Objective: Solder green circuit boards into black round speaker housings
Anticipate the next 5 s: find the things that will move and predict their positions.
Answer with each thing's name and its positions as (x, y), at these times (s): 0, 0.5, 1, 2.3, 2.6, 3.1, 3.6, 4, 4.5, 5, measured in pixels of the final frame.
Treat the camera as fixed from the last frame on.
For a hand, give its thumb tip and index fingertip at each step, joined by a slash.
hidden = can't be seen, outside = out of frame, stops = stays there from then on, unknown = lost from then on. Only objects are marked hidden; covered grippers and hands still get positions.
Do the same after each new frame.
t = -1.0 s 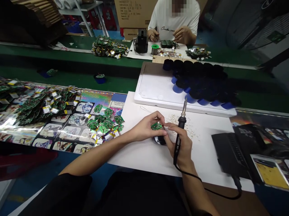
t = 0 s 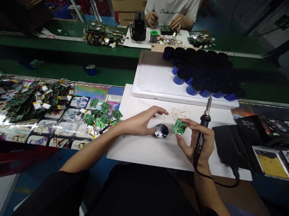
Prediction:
black soldering iron: (201, 133) (203, 138) (189, 135) (181, 129) (181, 130) (182, 128) (180, 128) (177, 130) (196, 131) (205, 138)
black and blue round speaker housing: (161, 131) (159, 130) (159, 125) (161, 124) stops
green circuit board with battery: (179, 127) (183, 132) (172, 129) (161, 125) stops
left hand: (161, 133)/(170, 117) (159, 139)/(170, 126) (163, 130)/(165, 123) (162, 126)/(159, 126) (163, 123)/(159, 124) (162, 125)/(162, 125) (162, 127)/(161, 126) (157, 126)/(157, 128) (155, 126)/(155, 128) (154, 125)/(155, 128)
right hand: (175, 135)/(188, 128) (180, 138)/(192, 131) (171, 136)/(178, 127) (164, 125)/(169, 123) (164, 126)/(170, 123) (165, 128)/(168, 125) (164, 127)/(167, 123) (162, 132)/(164, 126) (194, 131)/(192, 117) (193, 128)/(191, 128)

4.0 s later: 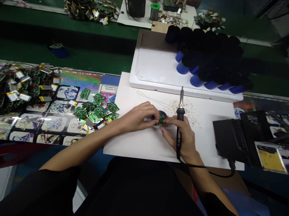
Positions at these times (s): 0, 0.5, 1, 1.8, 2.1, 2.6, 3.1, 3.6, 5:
black soldering iron: (180, 126) (203, 129) (211, 135) (207, 136) (206, 136) (208, 139) (198, 137) (181, 123) (179, 127)
right hand: (163, 127)/(166, 121) (201, 129)/(200, 112) (198, 124)/(196, 124) (185, 128)/(184, 127) (185, 127)/(185, 127) (191, 128)/(191, 128) (183, 130)/(182, 120) (164, 126)/(168, 118) (164, 125)/(167, 120)

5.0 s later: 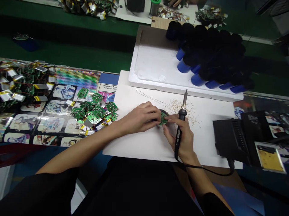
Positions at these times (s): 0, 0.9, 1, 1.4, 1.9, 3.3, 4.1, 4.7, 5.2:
black soldering iron: (180, 128) (205, 168) (205, 168) (202, 168) (204, 167) (202, 139) (197, 141) (196, 141) (197, 135)
black and blue round speaker housing: (163, 116) (163, 117) (163, 117) (163, 117) (163, 117) (155, 111) (106, 27) (80, 47) (80, 47)
green circuit board with battery: (163, 119) (164, 118) (163, 118) (163, 119) (163, 119) (159, 110) (114, 71) (79, 42) (79, 42)
black and blue round speaker housing: (185, 64) (185, 64) (185, 64) (185, 64) (185, 64) (185, 64) (185, 64) (184, 71) (155, 125)
left hand: (160, 123)/(159, 124) (160, 122)/(160, 123) (160, 122)/(160, 123) (160, 122)/(160, 123) (159, 122)/(160, 123) (152, 119)/(148, 113) (121, 42)/(110, 36) (183, 80)/(180, 73) (129, 116)/(133, 107)
right hand: (165, 126)/(168, 121) (186, 149)/(185, 147) (185, 148)/(184, 146) (182, 148)/(180, 148) (185, 148)/(183, 148) (194, 131)/(197, 128) (188, 130)/(189, 125) (189, 132)/(193, 126) (189, 131)/(191, 128)

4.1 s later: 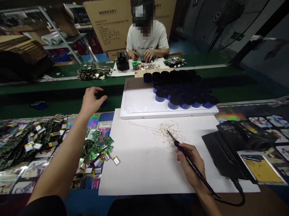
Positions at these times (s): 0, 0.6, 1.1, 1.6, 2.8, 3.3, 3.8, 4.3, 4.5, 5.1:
black soldering iron: (190, 162) (190, 162) (187, 155) hidden (172, 151) (162, 156) (161, 154) (165, 150) (164, 150) (162, 151)
black and blue round speaker housing: (99, 95) (80, 112) stops
green circuit board with battery: (100, 120) (81, 108) stops
black and blue round speaker housing: (160, 95) (159, 102) (143, 151) (143, 151) (146, 147) (147, 147) (148, 146) stops
green circuit board with battery: hidden hidden hidden (95, 128) (157, 146) (149, 151) (149, 152) (149, 150) stops
left hand: (111, 95)/(105, 92) (160, 108)/(156, 104) (121, 146)/(124, 137) (100, 130)/(93, 128) (152, 157)/(150, 134) (143, 150)/(146, 150) (149, 148)/(148, 149) (149, 149)/(148, 149) (149, 148)/(147, 148) (147, 145)/(147, 145)

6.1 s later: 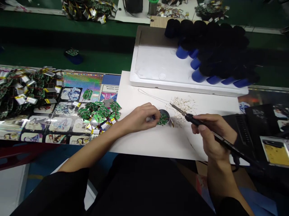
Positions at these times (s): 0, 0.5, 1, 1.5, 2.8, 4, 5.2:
black soldering iron: (210, 133) (213, 137) (209, 136) (210, 137) (183, 121) (216, 140) (210, 151)
left hand: (157, 120)/(158, 123) (155, 120)/(157, 123) (156, 120)/(157, 123) (156, 120)/(157, 123) (161, 120)/(162, 122) (164, 119)/(163, 120) (164, 119)/(163, 121)
right hand: (198, 124)/(197, 116) (191, 127)/(191, 126) (187, 126)/(186, 127) (188, 126)/(187, 126) (166, 124)/(168, 116) (210, 135)/(211, 127) (192, 138)/(191, 136)

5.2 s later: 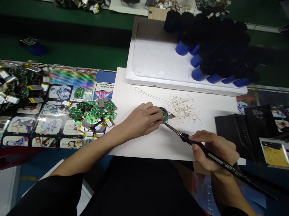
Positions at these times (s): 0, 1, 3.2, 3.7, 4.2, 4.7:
black soldering iron: (211, 156) (209, 137) hidden (202, 126) (216, 128) (193, 131)
black and blue round speaker housing: (163, 115) (164, 120) (37, 32) stops
green circuit board with battery: (164, 116) (167, 121) (33, 23) stops
black and blue round speaker housing: (183, 46) (183, 46) (158, 120) (158, 121) (158, 121) hidden
green circuit board with battery: hidden hidden hidden (106, 105) (144, 99) (174, 117)
left hand: (162, 120)/(162, 121) (157, 125)/(158, 124) (154, 135)/(157, 125) (111, 106)/(110, 102) (146, 102)/(149, 97) (178, 124)/(165, 117)
right hand: (192, 141)/(191, 139) (201, 125)/(203, 123) unknown

